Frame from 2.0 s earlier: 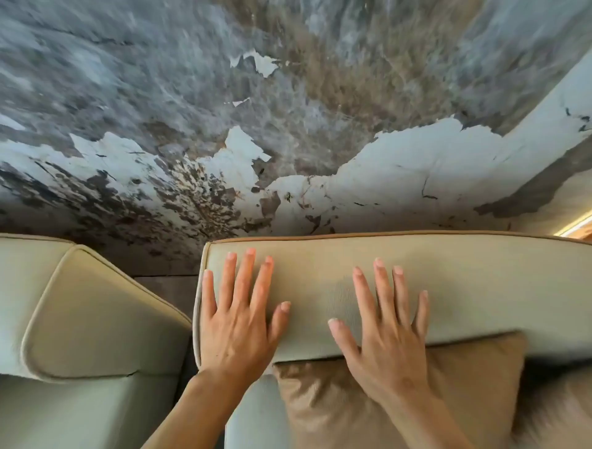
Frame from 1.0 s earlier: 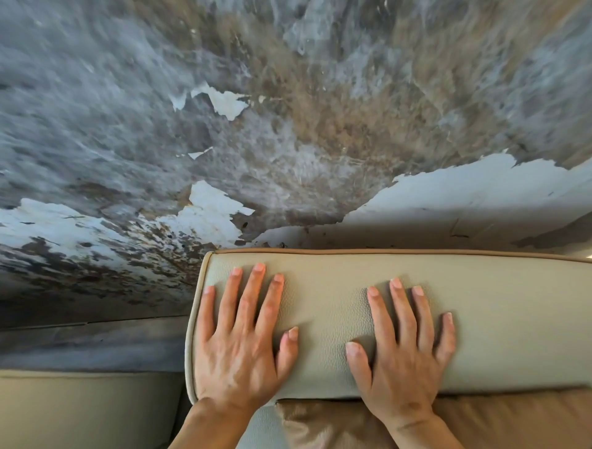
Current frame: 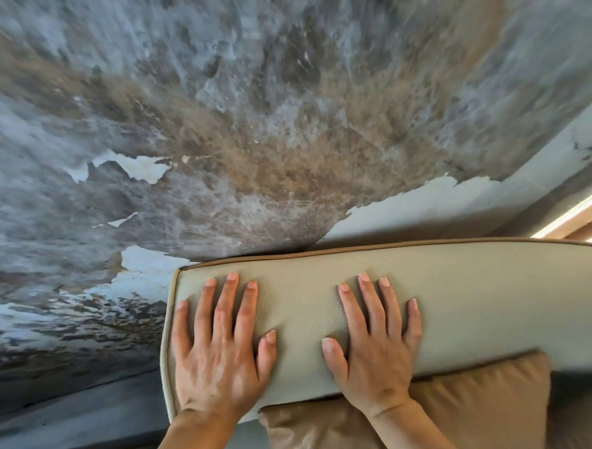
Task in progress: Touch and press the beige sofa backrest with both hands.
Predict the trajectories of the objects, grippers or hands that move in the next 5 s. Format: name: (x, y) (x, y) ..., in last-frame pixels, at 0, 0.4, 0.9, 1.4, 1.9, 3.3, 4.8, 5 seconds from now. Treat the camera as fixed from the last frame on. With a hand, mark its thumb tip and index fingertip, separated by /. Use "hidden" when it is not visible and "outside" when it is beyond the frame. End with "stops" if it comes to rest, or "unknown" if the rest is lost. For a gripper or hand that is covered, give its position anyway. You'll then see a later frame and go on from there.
curved beige chaise sofa: (416, 343) outside stops
left hand: (263, 324)/(242, 282) (260, 354)/(230, 290) unknown
right hand: (328, 326)/(348, 281) (343, 375)/(372, 312) unknown

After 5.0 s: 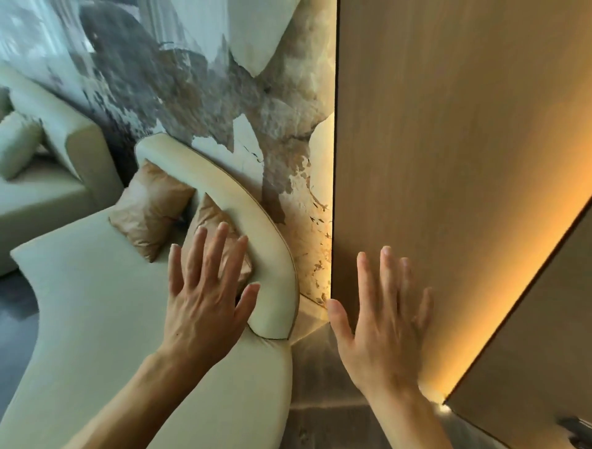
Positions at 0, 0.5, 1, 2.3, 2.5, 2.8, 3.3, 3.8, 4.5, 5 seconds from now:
curved beige chaise sofa: (148, 296) (148, 296) (148, 296) (228, 280) (230, 279) (234, 273) (250, 257) (249, 257) (246, 255) (188, 313)
left hand: (254, 282)/(239, 239) (283, 251)/(260, 221) (260, 246)/(245, 234) (267, 259)/(260, 249) (268, 258)/(261, 248) (272, 255)/(264, 245) (284, 243)/(276, 233) (285, 241)/(277, 231) (286, 243)/(277, 233) (278, 236)/(266, 226)
right hand: (334, 298)/(365, 257) (345, 235)/(353, 204) (290, 239)/(296, 219) (283, 256)/(280, 249) (284, 256)/(281, 247) (287, 252)/(284, 243) (297, 238)/(294, 230) (298, 233)/(294, 228) (298, 231)/(295, 226) (294, 231)/(294, 219)

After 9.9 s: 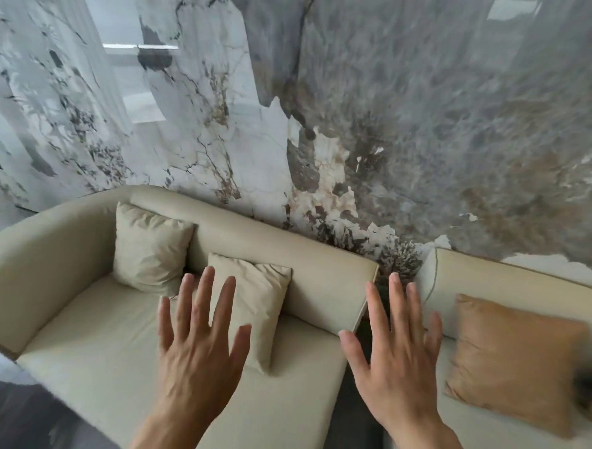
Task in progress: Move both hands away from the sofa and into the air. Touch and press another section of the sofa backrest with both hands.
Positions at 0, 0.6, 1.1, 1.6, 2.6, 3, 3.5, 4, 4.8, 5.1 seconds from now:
beige sofa with one armrest: (166, 319) (166, 319) (166, 319) (297, 259) (316, 243) (316, 241) (311, 242) (205, 313) stops
left hand: (240, 324)/(224, 278) (300, 264)/(296, 238) (318, 261)/(315, 244) (323, 263)/(321, 250) (331, 243)/(327, 231) (332, 239)/(328, 227) (333, 238)/(328, 227) (332, 237)/(327, 226) (320, 213)/(315, 188) (315, 210)/(305, 177)
right hand: (345, 327)/(372, 282) (357, 262)/(380, 241) (356, 266)/(370, 251) (339, 280)/(355, 267) (346, 255)/(360, 242) (347, 249)/(361, 237) (347, 249)/(361, 237) (356, 247)/(366, 236) (371, 217)/(396, 197) (387, 213)/(420, 188)

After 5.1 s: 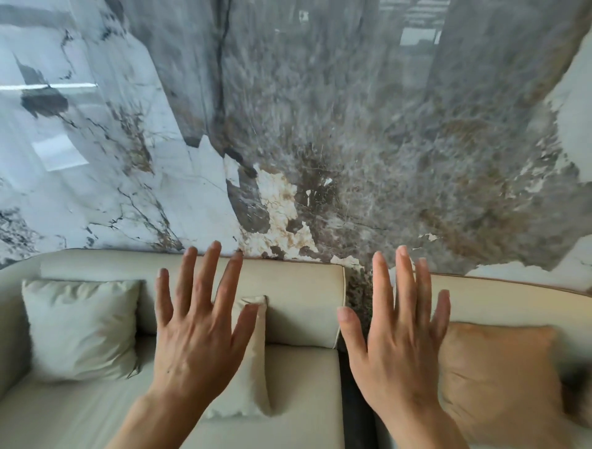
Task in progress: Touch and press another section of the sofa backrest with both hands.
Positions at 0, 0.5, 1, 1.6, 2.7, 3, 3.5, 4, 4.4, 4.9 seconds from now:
beige sofa with one armrest: (148, 356) (148, 356) (148, 356) (148, 356) (148, 356) (148, 356) (148, 356) (148, 356) (148, 356) (110, 299)
left hand: (251, 304)/(233, 256) (103, 433)/(62, 349) outside outside outside outside outside outside (12, 266)/(22, 256) (37, 273)/(44, 261)
right hand: (347, 299)/(383, 255) (294, 398)/(348, 299) outside outside outside outside outside outside (24, 270)/(51, 258) (60, 278)/(81, 265)

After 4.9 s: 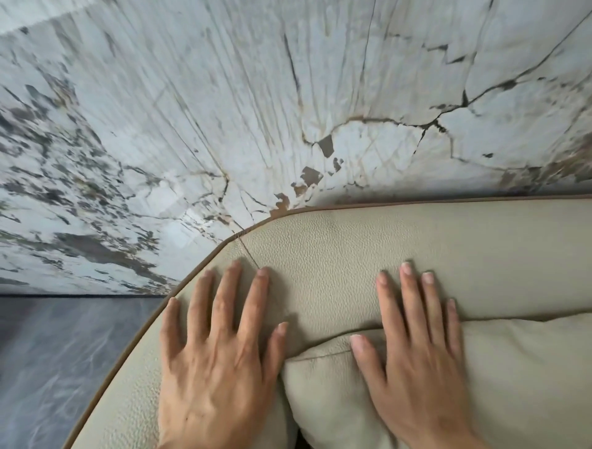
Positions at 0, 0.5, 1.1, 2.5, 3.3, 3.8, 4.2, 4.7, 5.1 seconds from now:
beige sofa with one armrest: (361, 305) (353, 290) outside stops
left hand: (276, 325)/(255, 273) (275, 272)/(257, 229) (267, 282)/(246, 236) unknown
right hand: (356, 329)/(387, 272) (346, 288)/(378, 235) (361, 295)/(393, 239) unknown

